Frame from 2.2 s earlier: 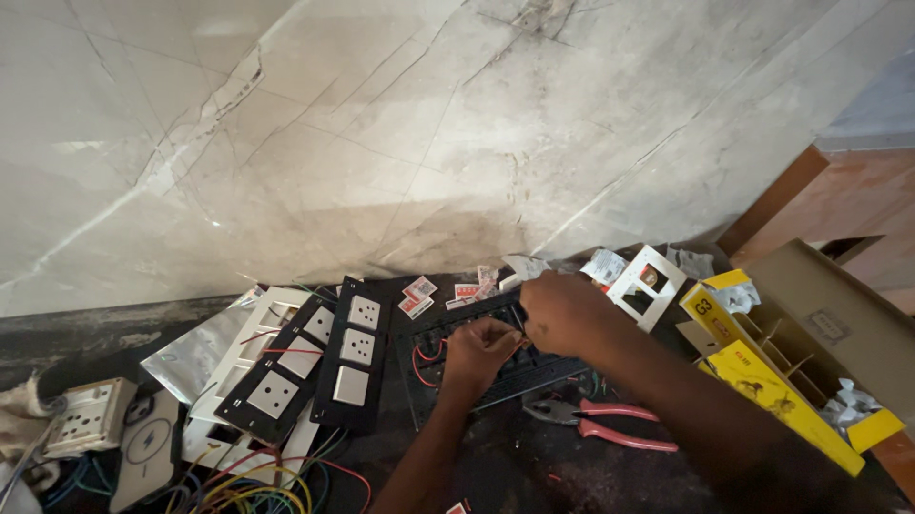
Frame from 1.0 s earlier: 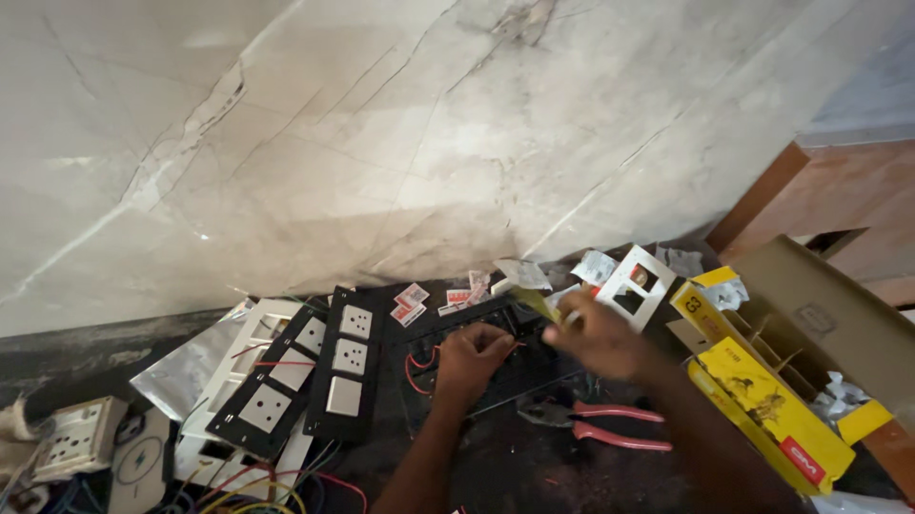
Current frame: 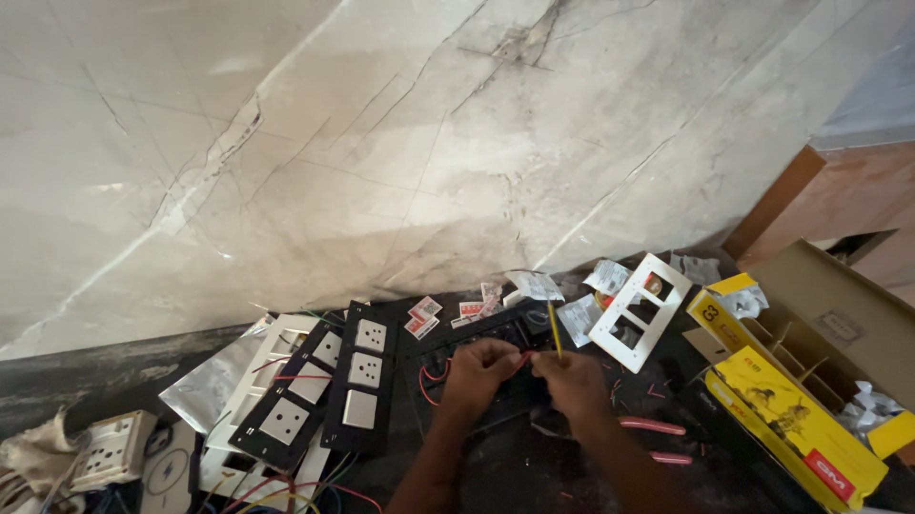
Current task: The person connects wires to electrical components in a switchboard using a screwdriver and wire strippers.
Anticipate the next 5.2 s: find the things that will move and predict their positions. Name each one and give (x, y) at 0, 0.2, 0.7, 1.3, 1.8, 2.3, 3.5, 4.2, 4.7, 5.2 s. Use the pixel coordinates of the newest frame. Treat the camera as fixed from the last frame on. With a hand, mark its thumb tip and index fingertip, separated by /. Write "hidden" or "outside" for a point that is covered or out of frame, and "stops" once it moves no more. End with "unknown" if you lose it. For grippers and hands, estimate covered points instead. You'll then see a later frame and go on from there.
yellow screwdriver: (558, 340) (571, 350) (571, 361) (573, 355) (573, 359) (553, 352) (558, 348) (525, 359) (518, 358) (518, 355)
short red wire: (525, 357) (532, 368) (534, 373) (529, 382) (530, 383) hidden (540, 393) stops
left hand: (516, 357)/(518, 356) (523, 364)/(517, 364) (546, 421)/(532, 376) (538, 436)/(548, 401) (502, 371)/(514, 319) (514, 380)/(532, 331) (509, 383)/(521, 326) (503, 380)/(525, 324) (513, 372)/(527, 345) (518, 399)/(522, 355)
right hand: (534, 354)/(535, 372) (549, 365)/(546, 384) (544, 375)/(538, 379) (546, 373)/(544, 377) (546, 374)/(541, 377) (539, 377)/(539, 379) (556, 364)/(561, 347) (533, 356)/(538, 348) stops

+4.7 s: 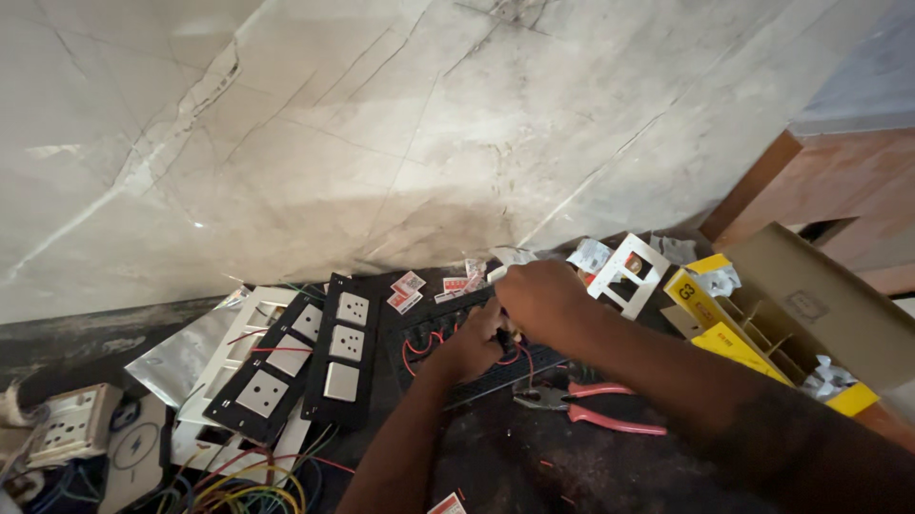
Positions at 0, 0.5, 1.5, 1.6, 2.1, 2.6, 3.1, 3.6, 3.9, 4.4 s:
left hand: (504, 340)/(518, 313) (507, 366)/(512, 324) stops
right hand: (526, 326)/(525, 313) (523, 329)/(526, 315) (519, 322)/(518, 312) (522, 322)/(526, 316) (511, 325)/(513, 311) (521, 326)/(524, 315) (525, 326)/(519, 314) (535, 319)/(542, 314) (538, 340)/(546, 333) (525, 326)/(527, 318)

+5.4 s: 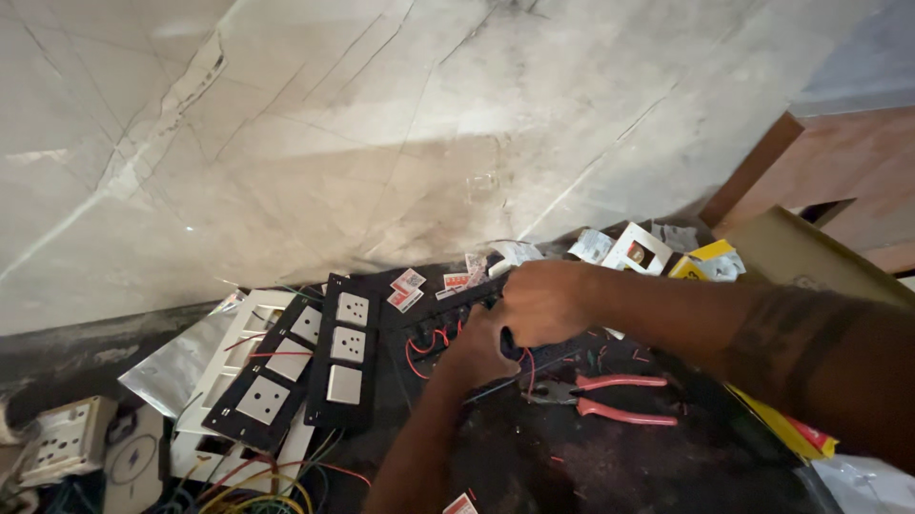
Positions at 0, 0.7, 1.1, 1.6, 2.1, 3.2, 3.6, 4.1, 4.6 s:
yellow screwdriver: hidden hidden (533, 329) (557, 402) (564, 431) stops
left hand: (516, 366)/(514, 305) (517, 369)/(514, 301) (518, 368)/(527, 314) (517, 369)/(517, 325) (524, 374)/(524, 333) (519, 373)/(518, 334) (521, 374)/(521, 333) stops
right hand: (536, 333)/(544, 327) (536, 333)/(543, 335) (552, 335)/(559, 330) (568, 425)/(566, 398) (531, 381)/(524, 357) (529, 377)/(525, 364) (529, 375)/(527, 363) (535, 370)/(531, 356) (539, 371)/(536, 358)

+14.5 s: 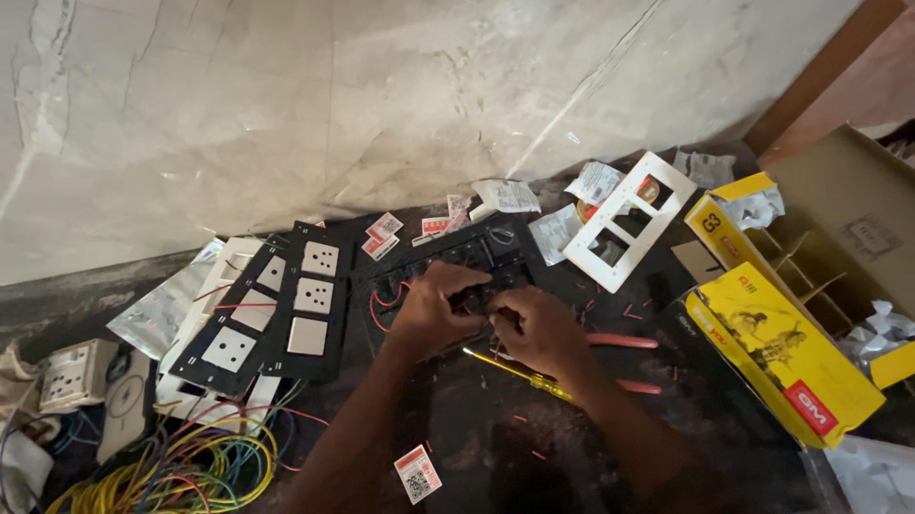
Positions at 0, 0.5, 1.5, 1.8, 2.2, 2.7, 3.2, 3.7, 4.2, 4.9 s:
black switchboard with red wire loops: (453, 290) (453, 290) (453, 290) (453, 290) (453, 290) (453, 290) (453, 290) (457, 292) (451, 304) (471, 298)
short red wire: (489, 311) (491, 312) (490, 295) (491, 291) (491, 293) (494, 294) (493, 306) (507, 302) (507, 302) hidden
left hand: (481, 321)/(484, 278) (485, 324)/(485, 278) (482, 319)/(480, 280) (476, 295)/(479, 282) (465, 285)/(473, 279) (476, 296)/(470, 287) (474, 318)/(453, 317) (401, 298)/(389, 282) (359, 326)/(347, 319) (401, 338)/(372, 300)
right hand: (494, 320)/(494, 313) (495, 321)/(495, 312) (512, 327)/(494, 301) (505, 297)/(501, 289) (517, 281)/(502, 292) (500, 303)/(497, 290) (502, 307)/(497, 293) (531, 281)/(527, 262) (504, 313)/(503, 274) (439, 334)/(431, 310)

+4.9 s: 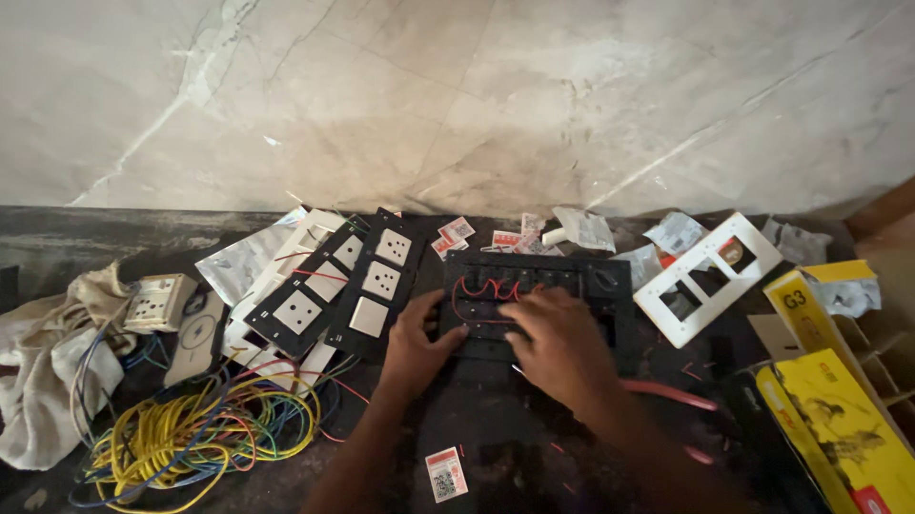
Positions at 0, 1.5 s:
left hand: (464, 335)/(441, 291) (341, 419)/(334, 394)
right hand: (510, 339)/(507, 313) (511, 278)/(519, 265)

